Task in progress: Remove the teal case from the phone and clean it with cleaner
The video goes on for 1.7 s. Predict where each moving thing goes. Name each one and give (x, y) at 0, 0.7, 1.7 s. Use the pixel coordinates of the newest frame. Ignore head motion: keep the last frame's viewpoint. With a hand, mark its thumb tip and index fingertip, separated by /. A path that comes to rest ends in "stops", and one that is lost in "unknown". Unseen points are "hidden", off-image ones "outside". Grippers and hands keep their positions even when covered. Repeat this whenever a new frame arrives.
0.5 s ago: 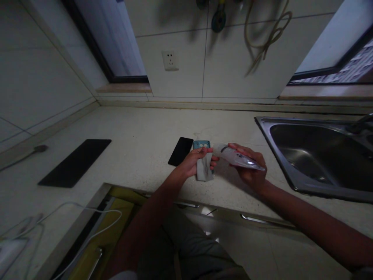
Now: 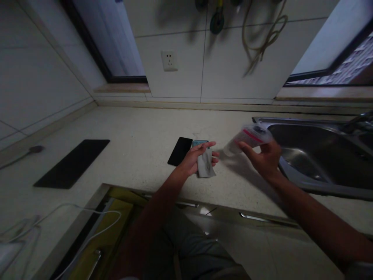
left hand: (208, 145)/(215, 144) (207, 145)/(212, 143) (213, 153)/(215, 144)
right hand: (237, 144)/(244, 137) (235, 142)/(242, 131) (215, 165)/(214, 150)

